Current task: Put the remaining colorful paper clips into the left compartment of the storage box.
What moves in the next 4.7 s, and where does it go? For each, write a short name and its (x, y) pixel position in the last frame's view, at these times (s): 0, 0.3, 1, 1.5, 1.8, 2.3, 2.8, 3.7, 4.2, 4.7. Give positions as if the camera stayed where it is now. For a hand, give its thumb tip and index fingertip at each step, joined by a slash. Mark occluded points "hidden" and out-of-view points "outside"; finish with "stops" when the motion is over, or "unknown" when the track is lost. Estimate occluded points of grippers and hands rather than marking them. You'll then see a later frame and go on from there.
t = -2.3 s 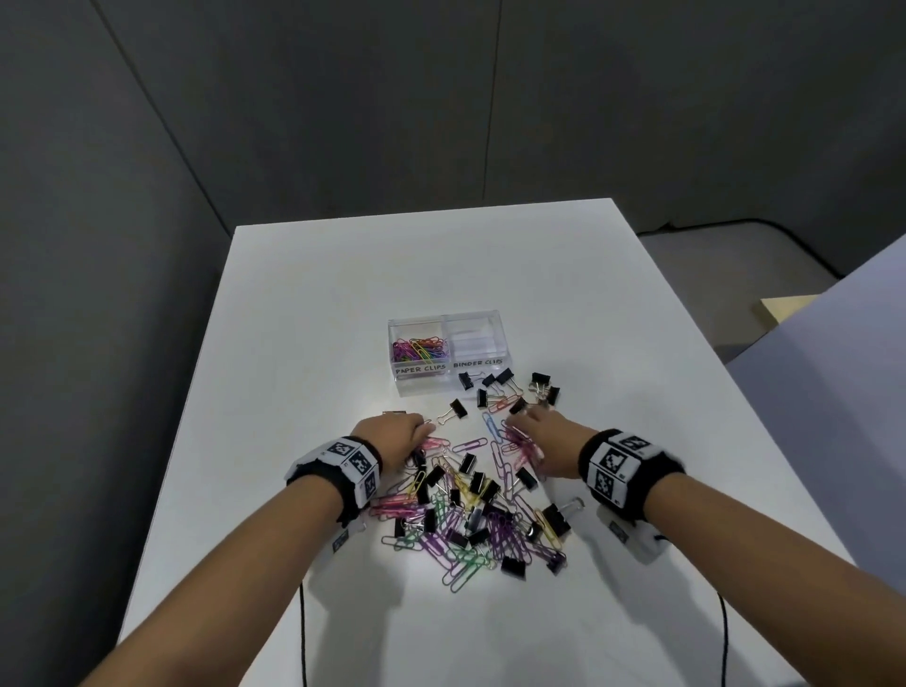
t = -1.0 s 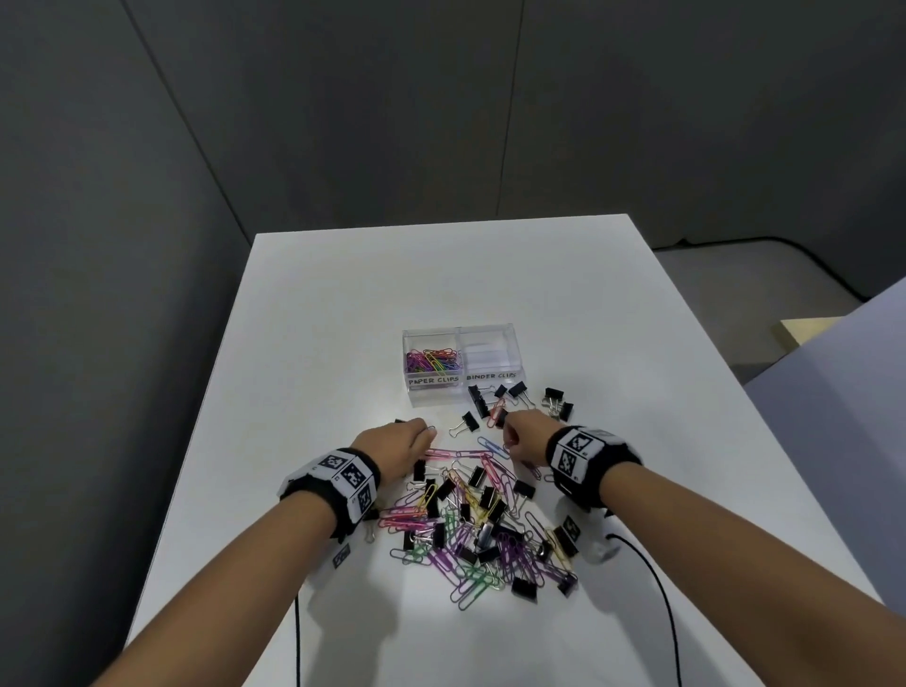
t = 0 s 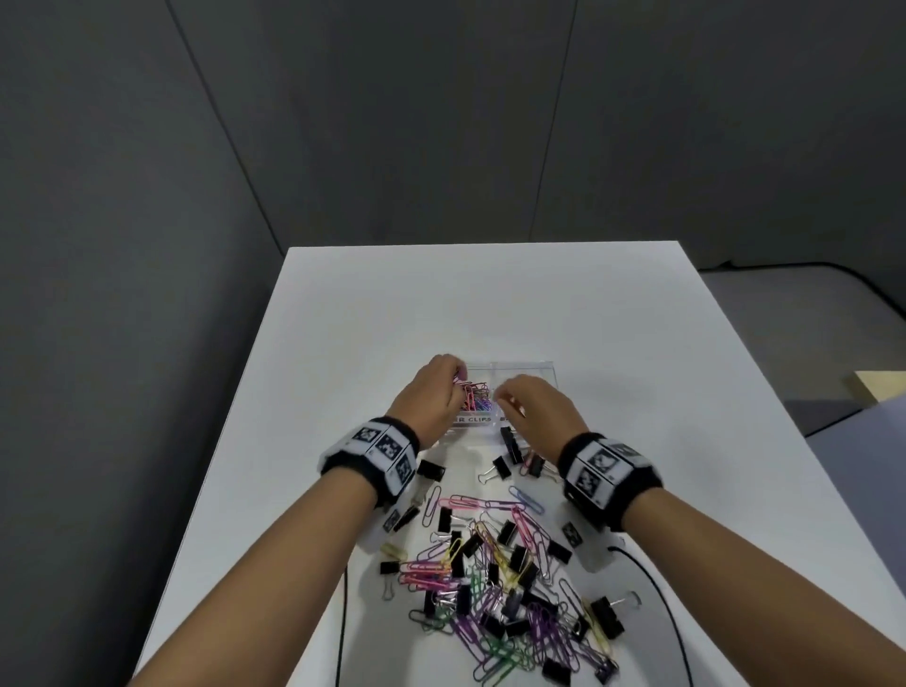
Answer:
left hand: (456, 380)/(462, 378) (473, 385)/(486, 376) (477, 500)/(477, 475) (477, 489)/(482, 486) (496, 491)/(516, 468) (515, 502)/(509, 479) (483, 492)/(491, 486) (443, 489)/(426, 481) (432, 487)/(424, 480) (439, 484)/(442, 476)
right hand: (499, 394)/(493, 398) (564, 473)/(558, 472) (604, 539)/(608, 546) (551, 481)/(542, 467) (533, 471)/(536, 455) (536, 468)/(530, 453) (544, 473)/(545, 469) (541, 515)/(539, 510) (527, 517)/(542, 526) (533, 513)/(540, 509)

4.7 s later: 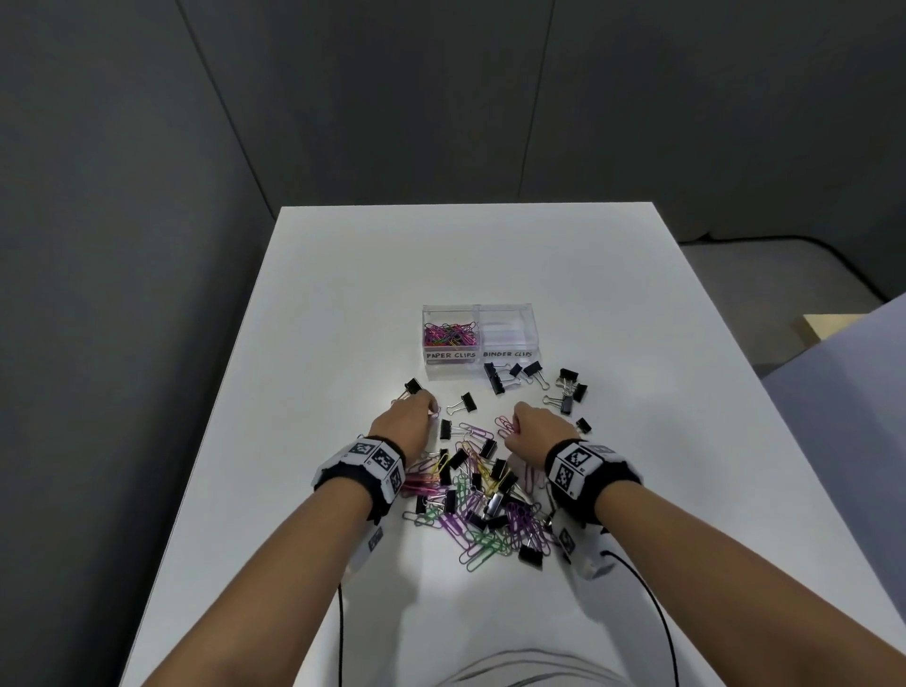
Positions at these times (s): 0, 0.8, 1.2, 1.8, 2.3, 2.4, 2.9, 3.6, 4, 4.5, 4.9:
bunch of pink paper clips: (420, 486) (420, 486) (420, 486) (433, 457) (408, 338) (407, 331) (459, 331) (448, 338) hidden hidden hidden
small bunch of pink and purple paper clips: (507, 426) (530, 427) (542, 427) (488, 365) (447, 317) (440, 320) hidden hidden hidden hidden hidden
large black binder clip: (574, 513) (574, 513) (574, 513) (574, 513) (574, 513) (574, 513) (574, 513) (575, 515) (537, 455) hidden hidden
black binder clip: (531, 557) (531, 557) (531, 557) (531, 557) (531, 557) (531, 557) (531, 557) (531, 557) (531, 557) (526, 504) (523, 480)
left hand: (428, 410)/(432, 405) (416, 441)/(395, 461) (414, 473)/(401, 456) (428, 452)/(423, 443) (402, 338)/(398, 334) (400, 326)/(398, 324) (448, 324)/(457, 322) (391, 536)/(414, 487) (457, 475)/(455, 449) (472, 502)/(477, 478) (429, 446)/(453, 435)
right hand: (513, 433)/(519, 429) (530, 436)/(542, 440) (535, 425)/(538, 439) (512, 426)/(515, 428) (456, 316)/(447, 309) (443, 325)/(439, 305) (509, 384)/(497, 379) (569, 541)/(546, 484) (523, 461)/(523, 437) (520, 510)/(508, 481) (521, 450)/(525, 447)

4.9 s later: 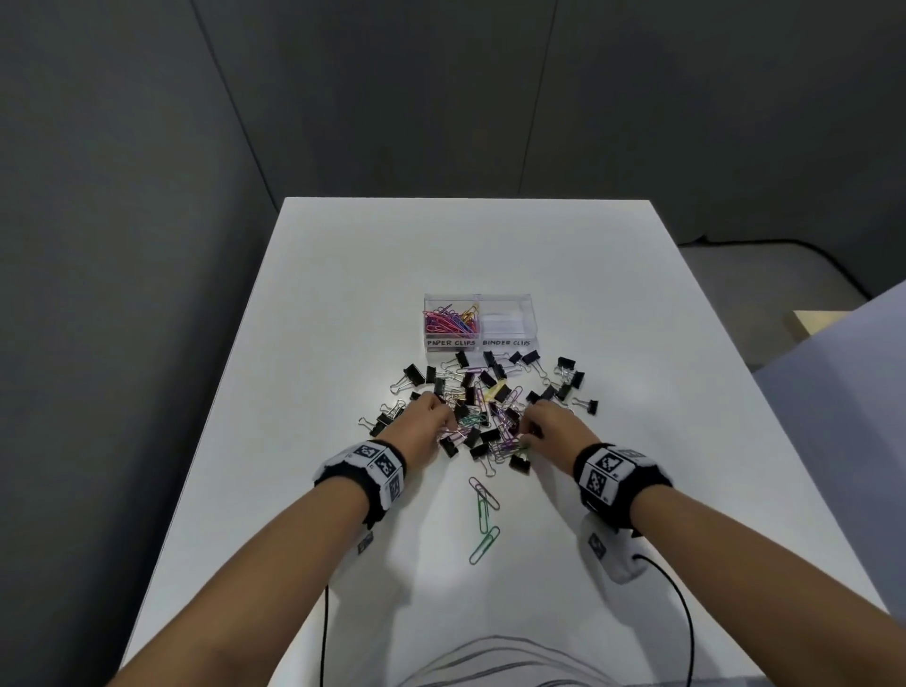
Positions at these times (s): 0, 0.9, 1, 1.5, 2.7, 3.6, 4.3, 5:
left hand: (429, 429)/(453, 420) (425, 436)/(444, 421) (433, 433)/(443, 417) (428, 445)/(445, 419) (442, 412)/(446, 409) (416, 389)/(435, 396) (445, 438)/(425, 419) (452, 461)/(444, 432)
right hand: (519, 435)/(522, 432) (472, 484)/(478, 484) (477, 466)/(480, 466) (517, 427)/(514, 429) (508, 426)/(510, 423) (504, 392)/(524, 411) (513, 400)/(520, 401) (481, 457)/(498, 443)

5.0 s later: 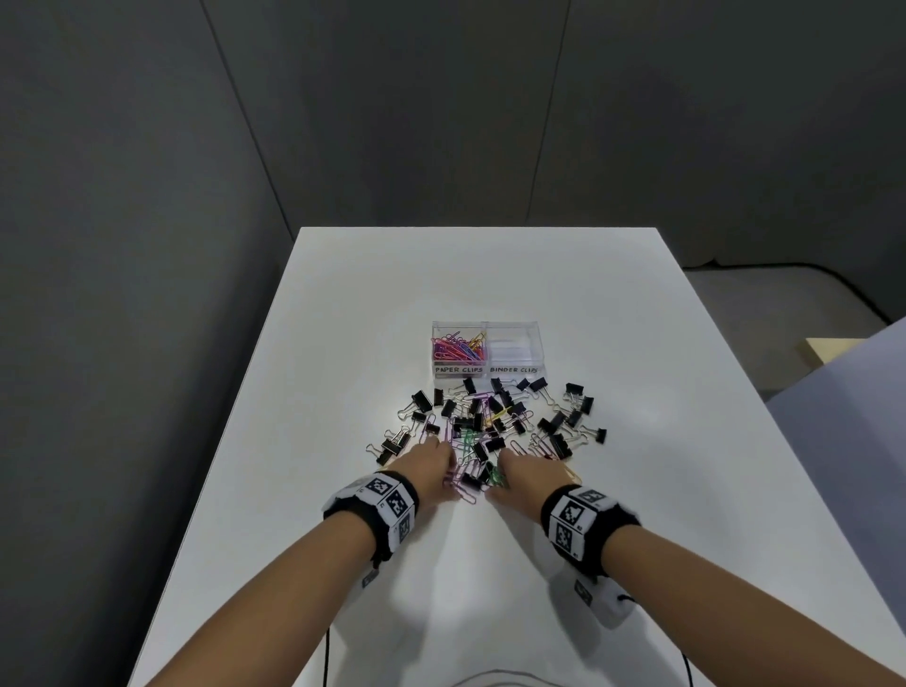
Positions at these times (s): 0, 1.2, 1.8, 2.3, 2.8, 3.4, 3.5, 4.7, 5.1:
bunch of purple paper clips: (456, 477) (428, 332) (438, 323) (467, 346) (467, 346) hidden hidden hidden hidden
bunch of green and mixed paper clips: (494, 477) (467, 342) (459, 331) hidden hidden hidden hidden hidden hidden
left hand: (459, 489)/(451, 459) (414, 329)/(421, 329) (428, 318)/(437, 318) (460, 334)/(471, 327) (481, 404)/(483, 387) (483, 415)/(482, 392) (479, 414)/(478, 401) (456, 394)/(444, 411) (491, 408)/(503, 406)
right hand: (487, 486)/(506, 472) (461, 347)/(467, 357) (452, 336)/(451, 322) (516, 336)/(504, 336) (517, 402)/(499, 382) (515, 410)/(505, 408) (518, 409)/(508, 412) (571, 458)/(572, 463) (576, 432)/(563, 431)

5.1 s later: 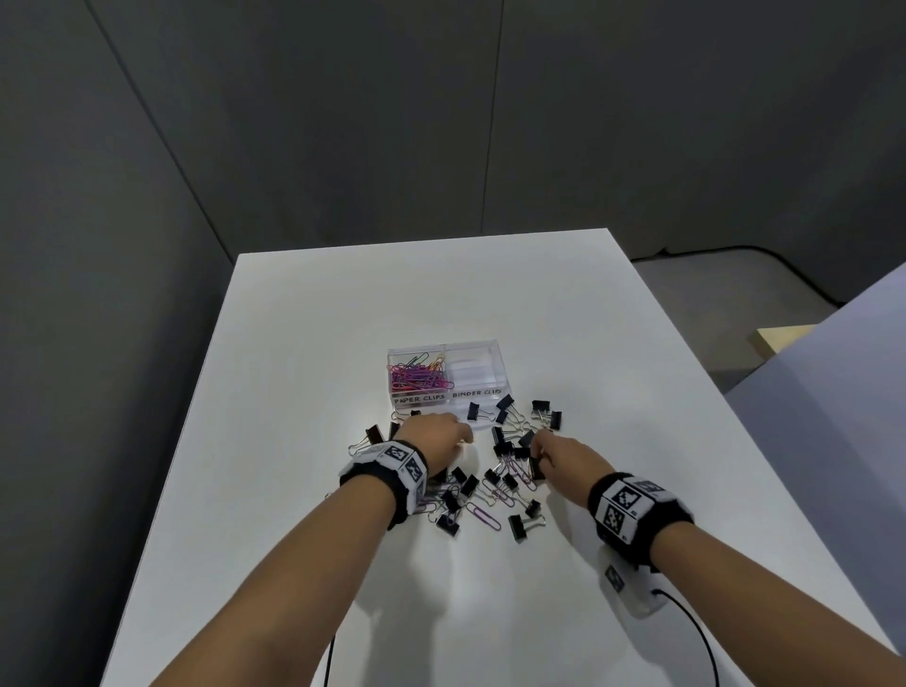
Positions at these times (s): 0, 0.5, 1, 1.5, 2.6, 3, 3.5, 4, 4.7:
left hand: (457, 437)/(468, 432) (448, 441)/(448, 434) (460, 433)/(486, 420) (491, 438)/(488, 431) (350, 446)/(335, 454) (353, 485)/(350, 485) (416, 482)/(394, 465) (419, 449)/(409, 432) (393, 409)/(392, 402)
right hand: (545, 455)/(533, 454) (519, 457)/(518, 456) (518, 438)/(522, 444) (553, 455)/(541, 461) (498, 466)/(504, 449) (482, 496)/(483, 478) (474, 495)/(491, 470) (503, 492)/(515, 490) (503, 450)/(493, 439)

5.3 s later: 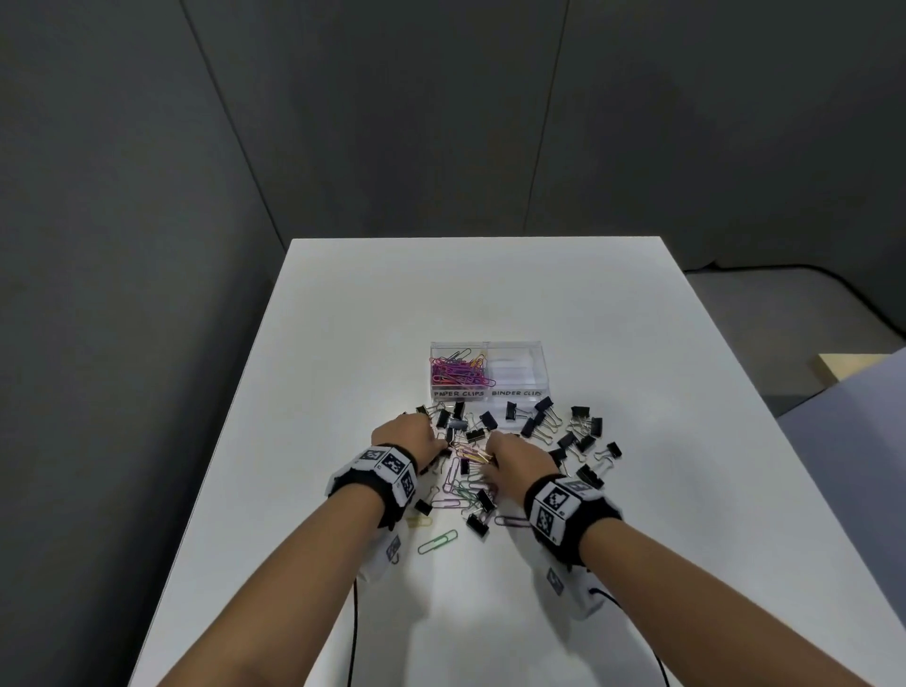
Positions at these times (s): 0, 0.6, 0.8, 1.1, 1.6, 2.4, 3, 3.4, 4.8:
yellow paper clip: (418, 521) (418, 521) (418, 521) (418, 521) (418, 521) (418, 521) (418, 521) (418, 521) (436, 499)
dark purple paper clip: (391, 542) (391, 542) (391, 542) (391, 542) (391, 542) (391, 542) (404, 531) (419, 501) hidden
left hand: (443, 436)/(424, 439) (421, 433)/(433, 431) (430, 440)/(428, 435) (432, 442)/(415, 455) (407, 473)/(417, 462) (413, 450)/(402, 441) (403, 536)/(387, 529) (412, 501)/(412, 489) (425, 483)/(437, 477)
right hand: (486, 458)/(492, 451) (472, 451)/(480, 440) (465, 456)/(477, 454) (481, 457)/(493, 460) (504, 463)/(502, 473) (522, 458)/(526, 439) (517, 515)/(522, 507) (525, 507)/(532, 510) (512, 464)/(505, 448)

